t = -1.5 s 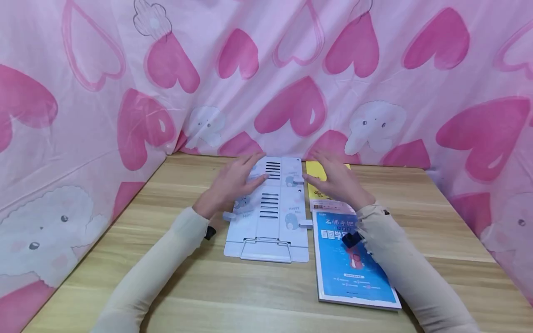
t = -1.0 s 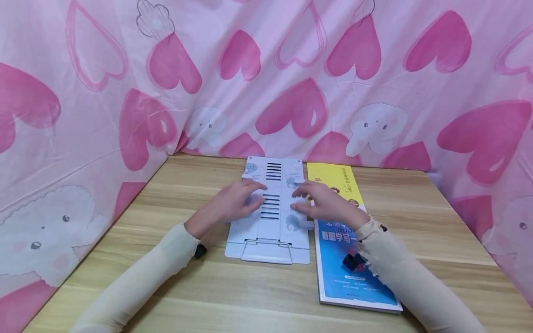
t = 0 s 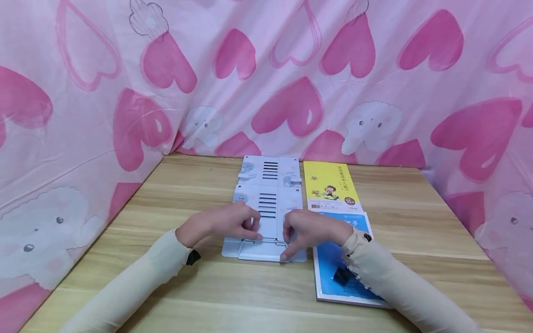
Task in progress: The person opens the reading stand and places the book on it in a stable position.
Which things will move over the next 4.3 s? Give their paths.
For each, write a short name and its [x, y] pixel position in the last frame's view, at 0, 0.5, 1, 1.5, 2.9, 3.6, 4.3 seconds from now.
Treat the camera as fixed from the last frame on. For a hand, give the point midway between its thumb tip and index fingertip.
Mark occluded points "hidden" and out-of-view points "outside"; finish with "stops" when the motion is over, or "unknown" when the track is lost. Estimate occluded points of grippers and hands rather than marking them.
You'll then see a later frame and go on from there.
left hand: [257, 240] [249, 249] [246, 251] [245, 252] [242, 196] [241, 187] [235, 178]
right hand: [284, 253] [285, 257] [286, 257] [282, 260] [302, 205] [303, 201] [310, 199]

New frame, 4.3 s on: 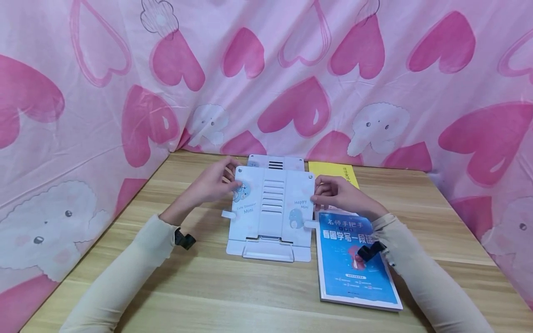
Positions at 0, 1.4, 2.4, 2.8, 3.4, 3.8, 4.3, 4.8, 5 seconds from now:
light blue folding reading stand: [272, 212] [264, 219] [250, 231] [252, 235] [246, 233] [244, 232] [251, 233] [262, 230] [264, 230]
left hand: [241, 177] [238, 169] [214, 167] [229, 166] [231, 160] [234, 157] [257, 169] [281, 177] [284, 176]
right hand: [315, 199] [293, 235] [278, 241] [281, 251] [277, 254] [273, 250] [271, 249] [274, 249] [280, 252]

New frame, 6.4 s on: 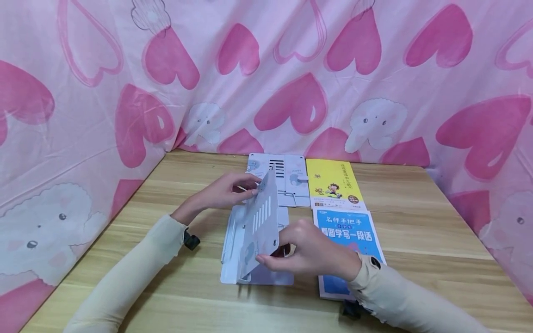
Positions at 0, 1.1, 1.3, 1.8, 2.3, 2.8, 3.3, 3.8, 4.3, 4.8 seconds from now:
light blue folding reading stand: [258, 229] [241, 214] [237, 212] [230, 208] [224, 206] [225, 209] [221, 213] [217, 197] [235, 188] [235, 186]
left hand: [260, 190] [219, 184] [212, 185] [197, 191] [185, 199] [181, 213] [180, 219] [176, 201] [196, 191] [206, 149]
right hand: [268, 265] [263, 226] [262, 224] [264, 211] [262, 199] [261, 191] [261, 208] [257, 199] [270, 188] [288, 188]

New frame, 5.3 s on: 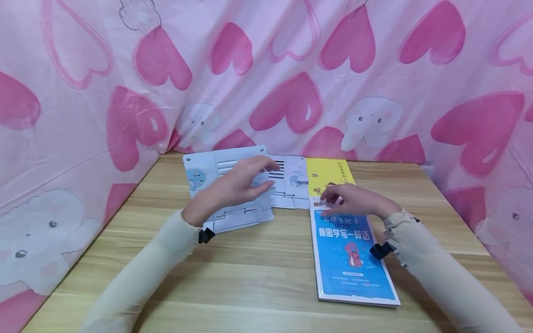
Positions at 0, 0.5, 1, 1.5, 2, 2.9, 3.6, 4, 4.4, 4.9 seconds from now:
blue book: [351, 253] [350, 253] [340, 256] [334, 239] [328, 218] [308, 181] [279, 166] [262, 159] [248, 151] [232, 151]
left hand: [278, 179] [309, 210] [314, 222] [313, 219] [306, 202] [282, 172] [251, 159] [234, 153] [220, 145] [204, 144]
right hand: [323, 208] [342, 224] [339, 224] [335, 206] [341, 199] [330, 183] [305, 168] [287, 159] [275, 152] [259, 152]

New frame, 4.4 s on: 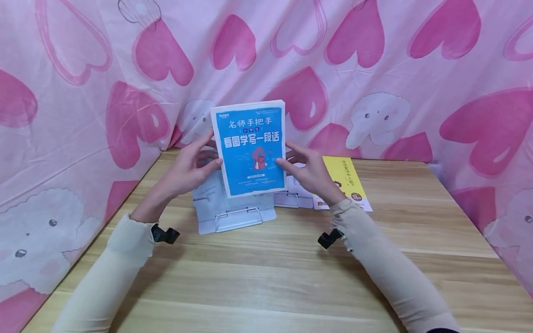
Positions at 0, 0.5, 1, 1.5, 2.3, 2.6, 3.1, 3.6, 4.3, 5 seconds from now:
pale lavender folding reading stand: [293, 191] [293, 191] [293, 191] [293, 191] [293, 191] [293, 191] [293, 191] [293, 191] [294, 179] [339, 197]
blue book: [251, 150] [234, 150] [233, 156] [230, 165] [232, 180] stops
yellow book: [342, 183] [342, 183] [342, 183] [342, 183] [342, 183] [342, 183] [342, 183] [342, 183] [353, 183] [384, 197]
left hand: [222, 144] [205, 142] [203, 148] [197, 156] [192, 166] [190, 160] [208, 140] [288, 174] [295, 202] [291, 212]
right hand: [279, 150] [262, 150] [261, 156] [258, 163] [260, 172] [260, 172] [273, 164] [283, 189] [300, 199] [327, 218]

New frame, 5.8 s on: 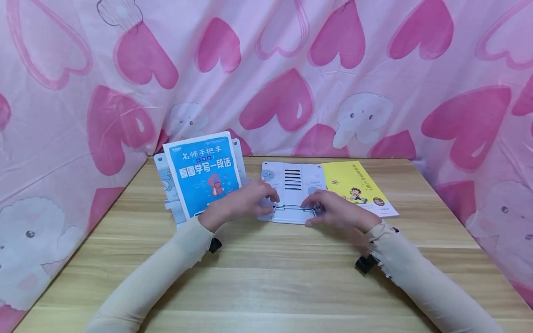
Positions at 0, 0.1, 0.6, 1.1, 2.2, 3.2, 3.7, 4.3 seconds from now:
left hand: [278, 210] [280, 213] [283, 216] [283, 214] [281, 219] [282, 220] [286, 211] [281, 195]
right hand: [304, 218] [303, 218] [304, 218] [303, 217] [303, 223] [302, 222] [303, 217] [324, 187]

